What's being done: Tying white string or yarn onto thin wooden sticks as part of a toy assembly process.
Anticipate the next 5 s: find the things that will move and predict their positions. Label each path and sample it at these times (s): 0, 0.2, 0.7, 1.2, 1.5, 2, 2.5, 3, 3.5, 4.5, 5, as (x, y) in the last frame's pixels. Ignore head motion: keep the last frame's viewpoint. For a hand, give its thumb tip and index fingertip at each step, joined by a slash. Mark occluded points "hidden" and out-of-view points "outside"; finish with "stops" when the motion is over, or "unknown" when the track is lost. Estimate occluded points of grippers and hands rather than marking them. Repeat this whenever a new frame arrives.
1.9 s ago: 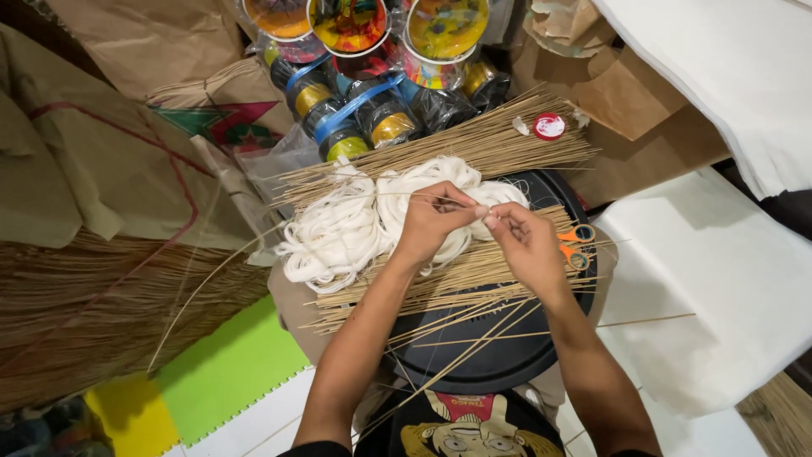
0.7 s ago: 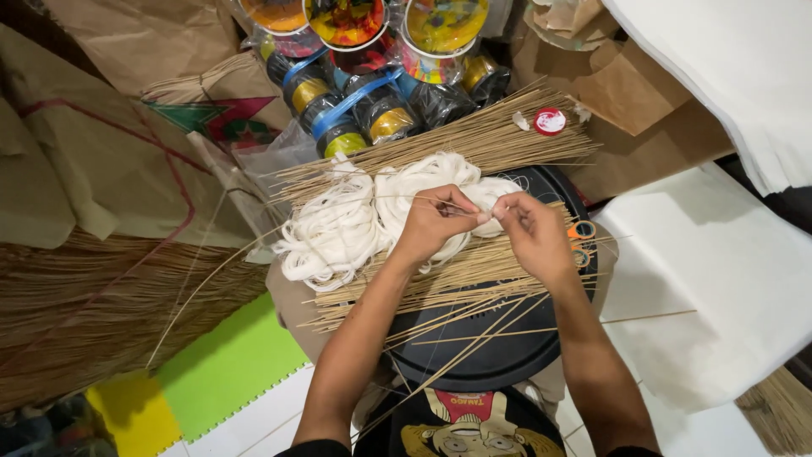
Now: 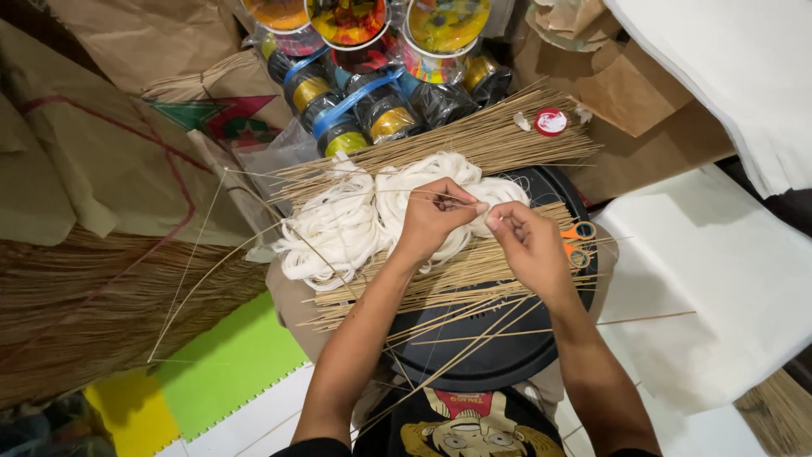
right hand: (491, 221)/(488, 222) (494, 215)/(491, 214) (501, 217)/(493, 214) (494, 211)/(490, 210) (498, 209)/(493, 209) (499, 208)/(494, 206) (498, 204)/(492, 201) (504, 195)/(500, 193) (501, 198)/(497, 196) (494, 206)/(490, 203) (493, 209)/(490, 206)

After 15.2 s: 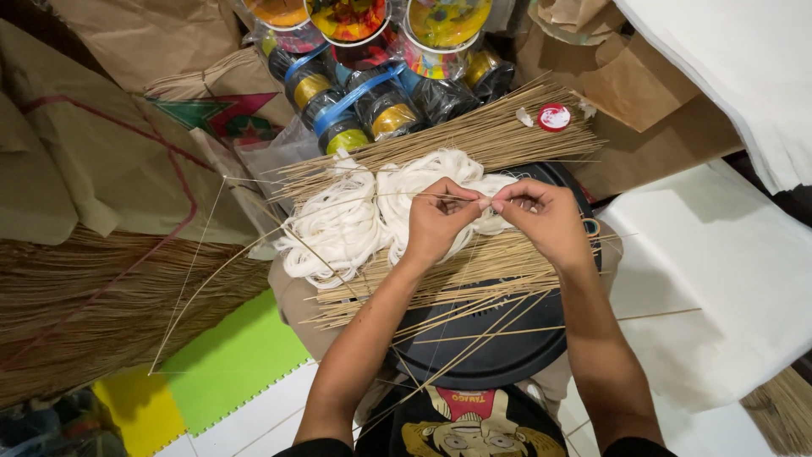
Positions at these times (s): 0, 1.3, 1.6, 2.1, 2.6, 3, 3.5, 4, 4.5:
thin bamboo kite frame with string: (320, 259) (355, 236) stops
left hand: (486, 206)/(476, 200) (491, 199)/(495, 194) (491, 200)/(492, 196) (491, 196)/(490, 200) (493, 196)/(490, 201) (499, 205)/(496, 197) stops
right hand: (494, 211)/(495, 200) (500, 193)/(501, 195) (500, 196)/(501, 197) stops

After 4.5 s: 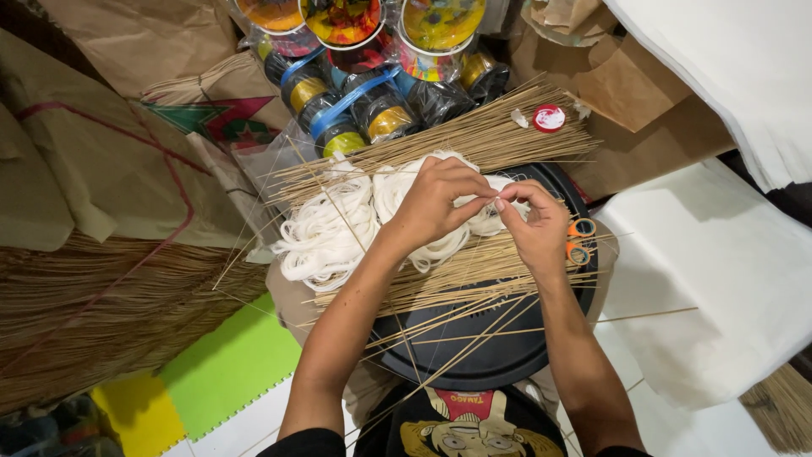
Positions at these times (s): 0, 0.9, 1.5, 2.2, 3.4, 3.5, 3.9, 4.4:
left hand: (489, 201)/(492, 201) (485, 192)/(488, 192) (484, 187)/(487, 188) (487, 190)/(489, 189) (486, 189)/(488, 189) (486, 189)/(487, 188) (483, 182)/(486, 186) (483, 181)/(481, 190)
right hand: (494, 200)/(499, 196) (555, 148)/(560, 131) (548, 133)/(553, 122) (497, 200)/(500, 189) (495, 191)/(497, 184) (493, 189)/(496, 183) (494, 185)/(494, 184) (497, 188)/(501, 181)

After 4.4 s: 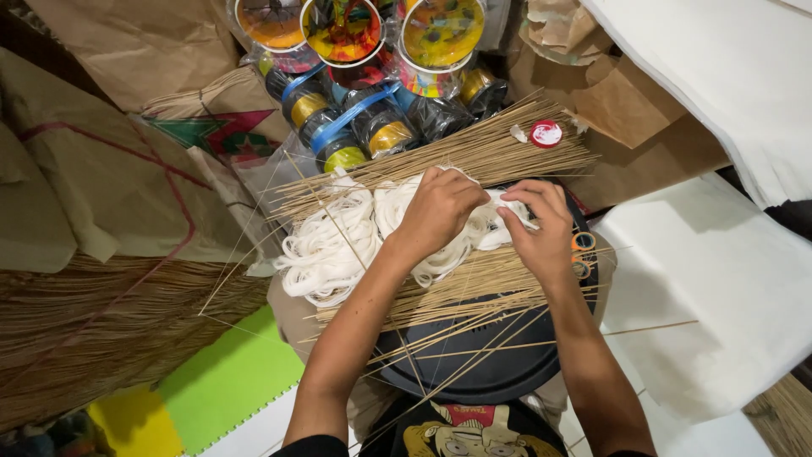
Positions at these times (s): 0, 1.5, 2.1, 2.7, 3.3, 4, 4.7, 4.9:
thin bamboo kite frame with string: (354, 250) (351, 253) (351, 252) (355, 250) (386, 238) (400, 235) (403, 239) (401, 242)
left hand: (485, 198)/(483, 207) (487, 198)/(482, 208) (488, 200)/(483, 209) (491, 200)/(486, 209) (456, 232)/(441, 197) (390, 191)/(396, 179) (400, 198)/(407, 187) (401, 204)/(409, 194)
right hand: (499, 205)/(502, 198) (494, 209)/(499, 203) (502, 211)/(509, 200) (500, 216)/(510, 188) (543, 195)/(556, 184) (573, 193)/(576, 185) (565, 202)/(558, 201) (559, 206)/(556, 204)

